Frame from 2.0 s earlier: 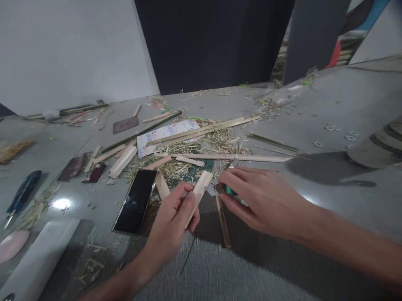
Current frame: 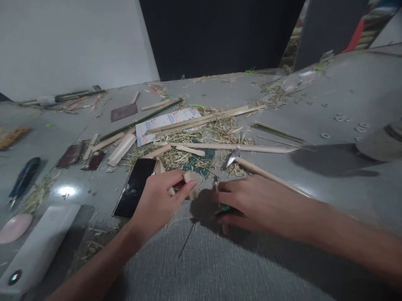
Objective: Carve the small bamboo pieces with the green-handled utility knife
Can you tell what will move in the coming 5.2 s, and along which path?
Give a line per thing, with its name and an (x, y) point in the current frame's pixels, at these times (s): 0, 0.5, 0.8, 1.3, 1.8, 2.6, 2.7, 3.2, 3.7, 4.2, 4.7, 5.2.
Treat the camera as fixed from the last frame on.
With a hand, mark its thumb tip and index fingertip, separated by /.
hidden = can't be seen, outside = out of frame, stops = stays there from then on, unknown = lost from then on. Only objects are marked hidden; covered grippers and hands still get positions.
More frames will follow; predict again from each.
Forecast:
green-handled utility knife: (226, 209) (237, 183) (238, 184) (238, 185) (239, 187) (240, 180) (240, 179) (241, 175) (237, 187) (238, 191) stops
short pale bamboo piece: (190, 185) (190, 186) (193, 189) stops
thin wooden pencil-like tool: (222, 208) (230, 185) (212, 196) hidden hidden hidden hidden (224, 173) stops
left hand: (192, 181)/(183, 195) (191, 184)/(193, 180) (194, 187)/(198, 189) (196, 189)/(199, 192) (196, 190)/(199, 193) (191, 185)/(193, 188) (191, 185)/(193, 188) (192, 186)/(194, 189) (194, 188)/(195, 192) (194, 189)/(194, 195) stops
right hand: (222, 215)/(221, 206) (244, 183)/(236, 183) (225, 195)/(216, 195) (221, 196)/(216, 199) (220, 196)/(216, 199) (246, 189)/(240, 192) (245, 186)/(243, 187) (236, 173)/(235, 169) (219, 197)/(215, 199) (217, 201)/(211, 201) stops

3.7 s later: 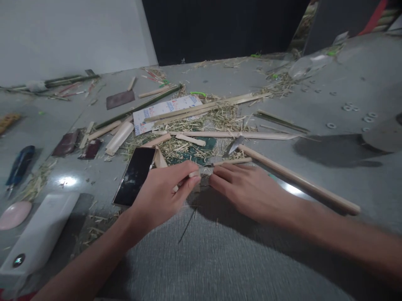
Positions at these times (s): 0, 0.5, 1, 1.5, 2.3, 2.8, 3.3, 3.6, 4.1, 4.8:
green-handled utility knife: (239, 176) (239, 181) (238, 180) (239, 180) (241, 181) (240, 181) (240, 182) (241, 184) (231, 180) (233, 194)
short pale bamboo piece: (195, 179) (196, 180) (194, 179) (195, 178) (197, 180) (196, 181) (196, 181) (197, 181) (179, 169) (192, 182)
left hand: (195, 176)/(196, 181) (195, 178)/(195, 183) (194, 178)/(194, 182) (195, 177)/(194, 183) (197, 180)/(196, 186) (197, 179)/(195, 185) (197, 179)/(195, 186) (196, 180)/(195, 186) (175, 154)/(171, 157) (196, 171)/(189, 176)
right hand: (220, 186)/(215, 188) (217, 190)/(211, 191) (216, 191)/(212, 191) (218, 190)/(213, 192) (217, 190)/(213, 191) (214, 191)/(212, 191) (213, 192)/(210, 192) (214, 194)/(211, 194) (215, 181)/(223, 191) (209, 197)/(214, 204)

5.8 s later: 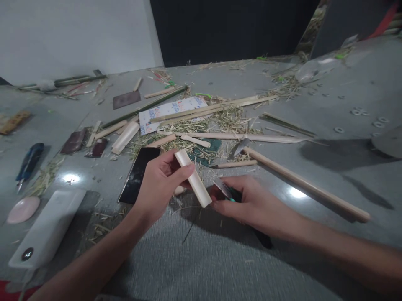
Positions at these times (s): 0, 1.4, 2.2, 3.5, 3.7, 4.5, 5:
green-handled utility knife: (239, 199) (255, 182) (244, 200) (228, 185) stops
short pale bamboo piece: (193, 179) (194, 181) (197, 183) (201, 185) stops
left hand: (196, 164)/(191, 168) (199, 164)/(202, 170) (206, 165)/(205, 181) (221, 187)/(209, 194) (220, 187)/(205, 195) (224, 190)/(207, 196) (224, 190)/(203, 197)
right hand: (213, 205)/(219, 210) (231, 182)/(234, 177) (218, 206)/(236, 212) (225, 193)/(223, 181) stops

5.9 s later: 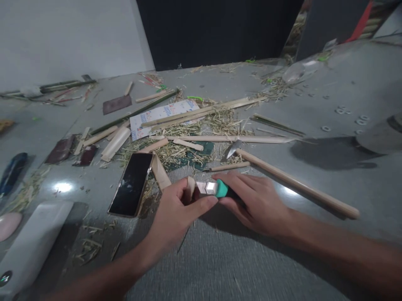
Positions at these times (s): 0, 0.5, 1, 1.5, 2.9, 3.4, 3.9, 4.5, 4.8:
green-handled utility knife: (222, 190) (220, 194) (222, 187) (221, 189) (220, 191) (220, 192) (221, 192) (224, 202) (223, 202)
short pale bamboo piece: (190, 192) (191, 193) (188, 191) (190, 191) (190, 191) (190, 191) (190, 191) (196, 195) (198, 196)
left hand: (216, 195)/(194, 204) (218, 198)/(192, 207) (210, 192)/(193, 203) (212, 193)/(199, 201) (214, 197)/(196, 204) (215, 195)/(194, 206) (211, 194)/(189, 210) (226, 213)/(200, 210) (226, 212)/(199, 213)
right hand: (218, 199)/(214, 184) (216, 203)/(212, 186) (218, 195)/(213, 181) (217, 197)/(212, 183) (215, 200)/(212, 184) (215, 202)/(211, 185) (215, 199)/(221, 192) (219, 214)/(219, 201) (217, 215)/(218, 201)

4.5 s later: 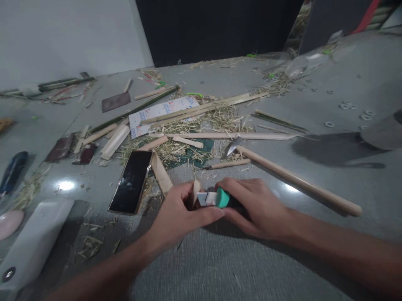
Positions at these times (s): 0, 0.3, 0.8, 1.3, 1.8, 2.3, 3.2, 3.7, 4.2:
green-handled utility knife: (224, 199) (223, 199) (223, 199) (225, 188) (223, 195) (222, 193) (222, 193) (229, 180) (256, 173)
short pale bamboo piece: (195, 192) (198, 194) (199, 194) (195, 195) (194, 190) (194, 189) (194, 188) (200, 193) (219, 202)
left hand: (226, 211)/(200, 208) (226, 209)/(198, 210) (226, 208)/(201, 211) (215, 194)/(193, 212) (221, 202)/(196, 203) (220, 197)/(197, 207) (219, 196)/(197, 203) (215, 201)/(203, 199) (168, 197)/(160, 167)
right hand: (218, 212)/(219, 198) (216, 212)/(217, 198) (217, 213)/(217, 200) (218, 200)/(221, 192) (216, 205)/(218, 195) (214, 204)/(218, 194) (213, 203)/(219, 196) (217, 189)/(223, 184) (233, 179)/(238, 187)

